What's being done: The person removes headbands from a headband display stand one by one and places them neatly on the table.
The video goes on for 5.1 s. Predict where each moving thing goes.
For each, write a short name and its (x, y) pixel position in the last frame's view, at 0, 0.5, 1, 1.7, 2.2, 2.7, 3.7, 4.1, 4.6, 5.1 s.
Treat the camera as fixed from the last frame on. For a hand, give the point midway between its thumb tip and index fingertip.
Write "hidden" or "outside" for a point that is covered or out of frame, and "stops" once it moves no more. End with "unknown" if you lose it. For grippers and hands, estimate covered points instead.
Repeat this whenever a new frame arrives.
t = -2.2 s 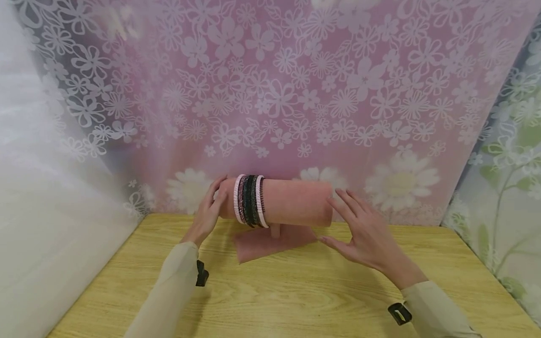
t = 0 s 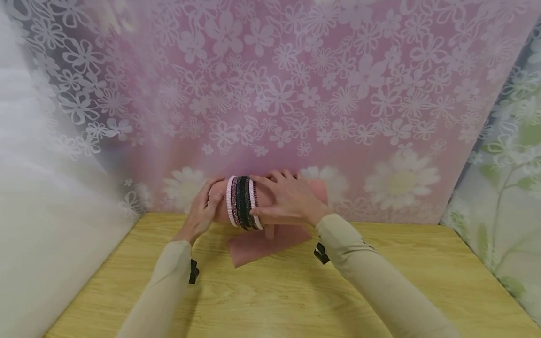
pale pink toothed headband: (253, 203) (253, 203) (255, 204) (259, 204) (264, 203) (272, 203) (278, 204) (280, 204) (284, 204) (289, 204)
right hand: (257, 194) (256, 195) (259, 195) (264, 194) (268, 193) (275, 194) (281, 194) (283, 194) (287, 194) (293, 195)

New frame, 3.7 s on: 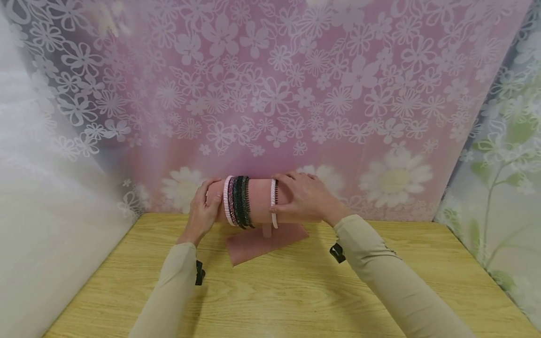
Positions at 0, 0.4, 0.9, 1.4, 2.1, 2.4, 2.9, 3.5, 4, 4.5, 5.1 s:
pale pink toothed headband: (274, 202) (276, 202) (280, 202) (285, 202) (293, 202) (296, 202) (302, 202) (310, 200) (314, 200) (316, 197) (325, 195)
right hand: (278, 193) (280, 193) (283, 193) (289, 193) (296, 193) (299, 193) (306, 194) (312, 193) (315, 193) (320, 196) (333, 201)

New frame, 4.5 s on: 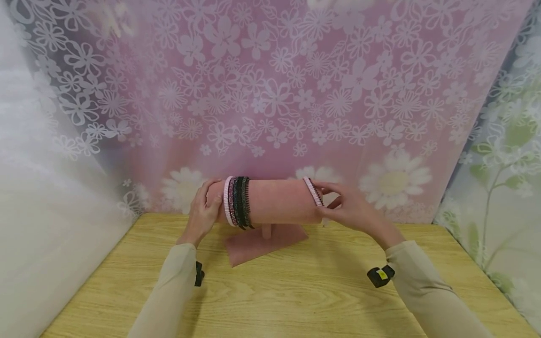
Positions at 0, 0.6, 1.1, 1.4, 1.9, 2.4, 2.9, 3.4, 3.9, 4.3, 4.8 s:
pale pink toothed headband: (316, 198) (326, 196) (339, 199) (351, 205) (368, 217) (387, 226) (404, 234) (415, 240) (421, 242) (430, 243) (432, 243)
left hand: (227, 186) (227, 185) (227, 185) (227, 185) (226, 185) (226, 185) (225, 184) (225, 184) (216, 185) stops
right hand: (320, 197) (333, 202) (348, 208) (359, 217) (377, 231) (396, 239) (413, 246) (424, 253) (429, 254) (436, 256) (437, 255)

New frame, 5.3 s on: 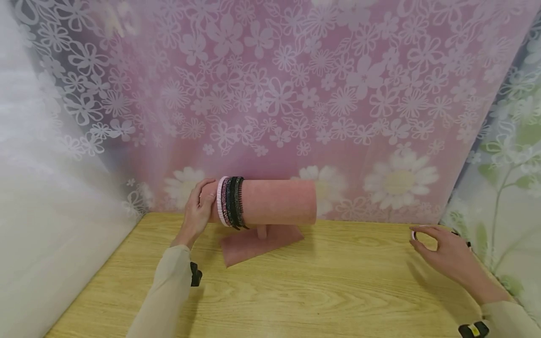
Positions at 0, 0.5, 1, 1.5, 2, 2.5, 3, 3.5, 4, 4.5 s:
right hand: (414, 234) (390, 222) (372, 214) (353, 205) (333, 199) (311, 195) (290, 192) (274, 189) (259, 185) (248, 184)

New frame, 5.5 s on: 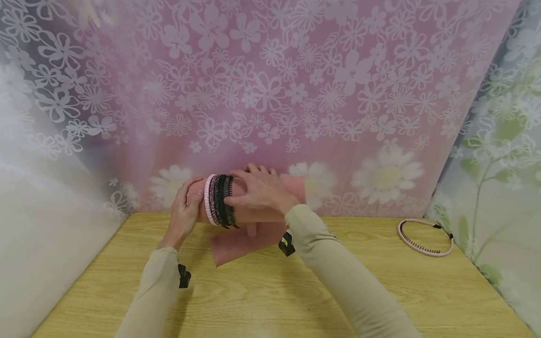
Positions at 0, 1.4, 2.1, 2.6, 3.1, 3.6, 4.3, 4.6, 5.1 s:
dark toothed headband: (229, 199) (238, 199) (245, 199) (249, 199) (256, 199) (262, 199) (273, 199) (276, 199) (278, 199)
right hand: (233, 186) (240, 190) (248, 190) (253, 190) (258, 190) (264, 190) (275, 190) (278, 191) (280, 191)

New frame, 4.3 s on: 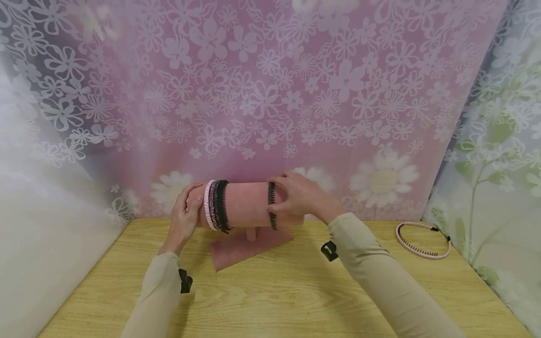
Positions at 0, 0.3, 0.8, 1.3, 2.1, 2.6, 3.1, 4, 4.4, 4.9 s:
dark toothed headband: (271, 204) (274, 203) (276, 204) (281, 203) (291, 203) (295, 203) (297, 203) (300, 200) stops
right hand: (273, 195) (276, 195) (278, 195) (282, 195) (292, 194) (295, 194) (296, 194) (302, 199) (306, 201) (309, 201)

